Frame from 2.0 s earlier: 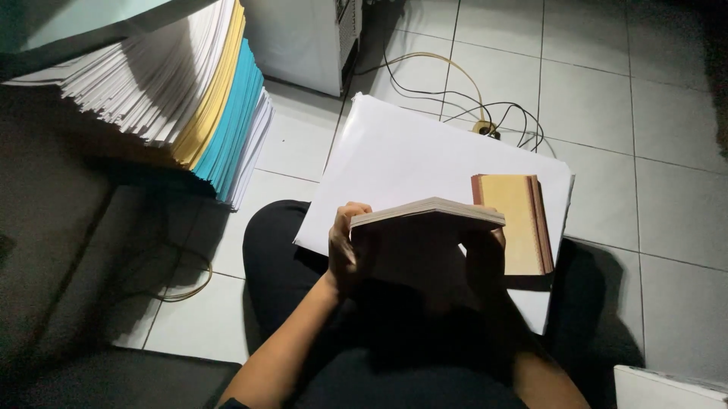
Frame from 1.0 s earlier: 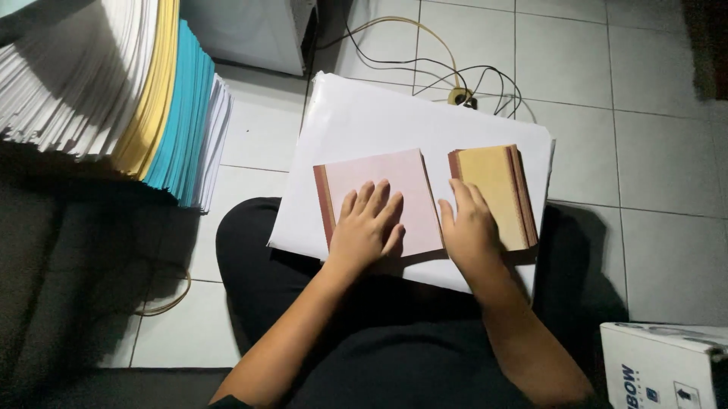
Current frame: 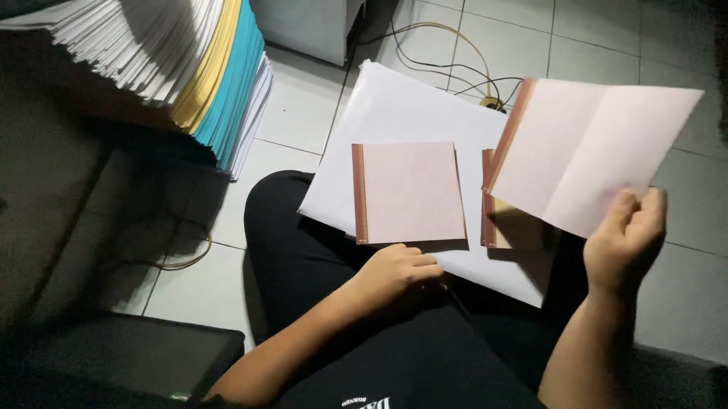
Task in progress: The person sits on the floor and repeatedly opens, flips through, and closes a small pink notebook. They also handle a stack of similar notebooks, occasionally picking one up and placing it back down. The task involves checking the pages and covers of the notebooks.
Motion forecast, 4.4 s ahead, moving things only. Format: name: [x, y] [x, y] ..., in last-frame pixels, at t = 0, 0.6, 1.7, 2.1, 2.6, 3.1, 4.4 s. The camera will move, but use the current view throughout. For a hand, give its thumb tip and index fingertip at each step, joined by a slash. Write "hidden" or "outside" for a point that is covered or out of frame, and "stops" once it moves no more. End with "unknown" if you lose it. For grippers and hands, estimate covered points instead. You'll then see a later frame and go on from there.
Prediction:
yellow and pink folded sheet with brown edges: [589, 153] [422, 185] [419, 187] [411, 187] stops
yellow and pink folded sheet with brown edges: [518, 218] [518, 218] [518, 218] [518, 218] [518, 218] [518, 218] [517, 194]
left hand: [435, 282]/[439, 273] [370, 185]/[366, 153] [391, 200]/[369, 159] [391, 201]/[369, 160] [395, 202]/[396, 170] [391, 201]/[394, 169] [419, 200]/[414, 167]
right hand: [627, 195]/[622, 202] [462, 201]/[471, 172] [459, 201]/[469, 172] [450, 208]/[464, 174] [420, 196]/[418, 166] [429, 190]/[435, 162] [517, 206]/[525, 192]

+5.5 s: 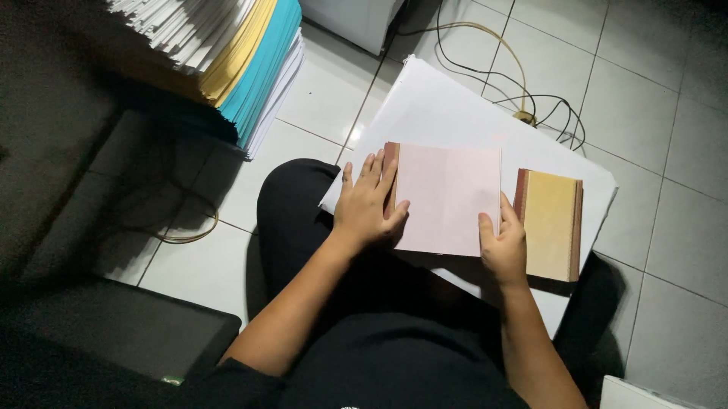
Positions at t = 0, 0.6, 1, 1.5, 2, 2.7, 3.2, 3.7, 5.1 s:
yellow and pink folded sheet with brown edges: [548, 224] [548, 224] [548, 224] [548, 224] [548, 224] [548, 224] [548, 224] [544, 224] [448, 199]
left hand: [408, 205]/[394, 160] [409, 208]/[393, 161] [406, 211]/[392, 162] [423, 181]/[428, 146] [425, 178]/[428, 146] [440, 181]/[439, 148] [443, 180]/[442, 148] [439, 183]/[438, 151] [404, 204]/[390, 159]
right hand: [482, 215]/[498, 188] [482, 222]/[513, 194] [444, 190]/[447, 160] [440, 193]/[445, 161] [453, 178]/[468, 149] [451, 209]/[473, 179] [448, 222]/[473, 195] [501, 248]/[552, 226] [491, 219]/[489, 213]

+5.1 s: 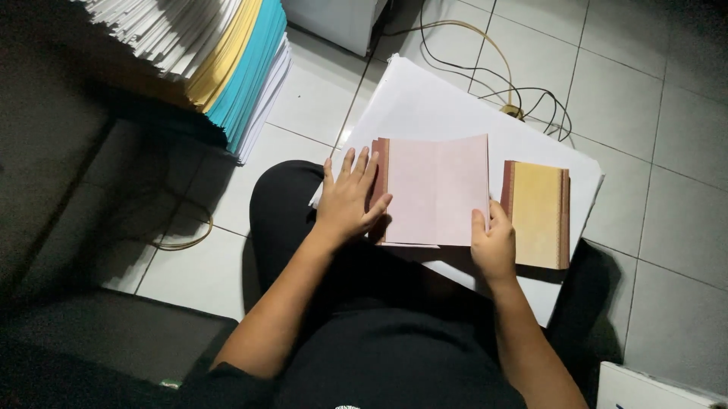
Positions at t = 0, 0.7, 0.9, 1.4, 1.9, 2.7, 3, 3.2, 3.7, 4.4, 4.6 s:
yellow and pink folded sheet with brown edges: [536, 214] [536, 214] [536, 214] [536, 214] [536, 214] [536, 214] [536, 214] [536, 214] [536, 214] [540, 215] [609, 193]
left hand: [392, 199]/[376, 155] [395, 205]/[383, 158] [396, 206]/[382, 158] [396, 206]/[383, 159] [417, 199]/[414, 163] [420, 180]/[420, 149] [420, 179]/[416, 149] [433, 212]/[429, 178] [434, 171]/[427, 136] [399, 163]/[399, 130] [361, 183]/[363, 152]
right hand: [478, 210]/[477, 204] [476, 214]/[474, 209] [474, 215]/[474, 210] [432, 206]/[427, 173] [427, 176]/[436, 145] [433, 173]/[446, 143] [440, 208]/[457, 178] [441, 208]/[458, 177] [476, 215]/[501, 184] [558, 227]/[554, 222] [644, 233]/[636, 239]

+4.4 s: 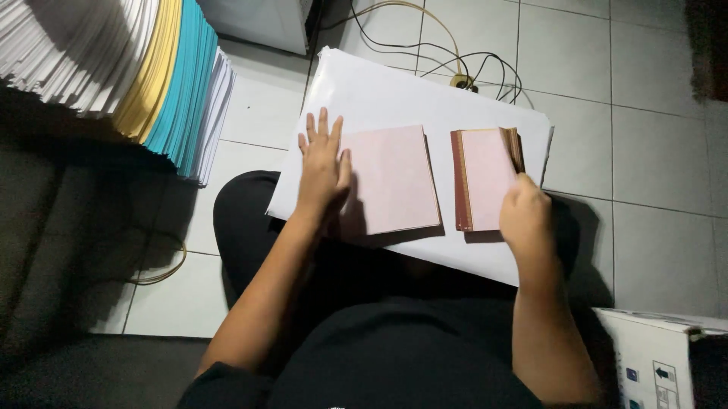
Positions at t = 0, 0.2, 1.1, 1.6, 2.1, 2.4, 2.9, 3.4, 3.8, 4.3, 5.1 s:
yellow and pink folded sheet with brown edges: [496, 178] [546, 145] [384, 172] [386, 173] [377, 175] stops
left hand: [347, 153]/[340, 120] [310, 180]/[306, 149] [354, 187]/[332, 146] [355, 188]/[333, 147] [354, 192]/[332, 149] [372, 187]/[366, 153] [382, 174]/[373, 139] [380, 154]/[378, 124] [384, 164]/[380, 132] [394, 163]/[381, 129] [392, 184]/[381, 147]
right hand: [516, 187]/[513, 183] [587, 178]/[581, 186] [430, 180]/[424, 174] [432, 182]/[429, 175] [394, 180]/[386, 152] [394, 181]/[387, 149] [385, 168]/[392, 135] [385, 182]/[388, 148] [398, 180]/[412, 146] [400, 182]/[412, 147] [449, 197]/[491, 169]

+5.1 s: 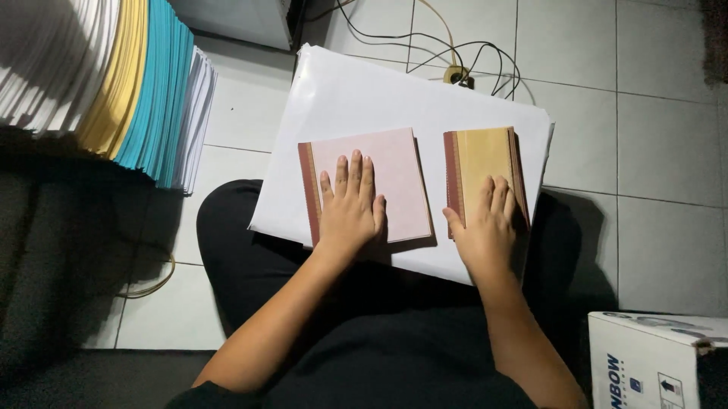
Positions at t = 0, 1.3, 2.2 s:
yellow and pink folded sheet with brown edges: [485, 180] [368, 181] [368, 182]
left hand: [381, 197]/[368, 158] [333, 196]/[305, 158] [344, 203]/[313, 157]
right hand: [443, 210]/[488, 178] [414, 191]/[416, 167] [410, 199]/[420, 164]

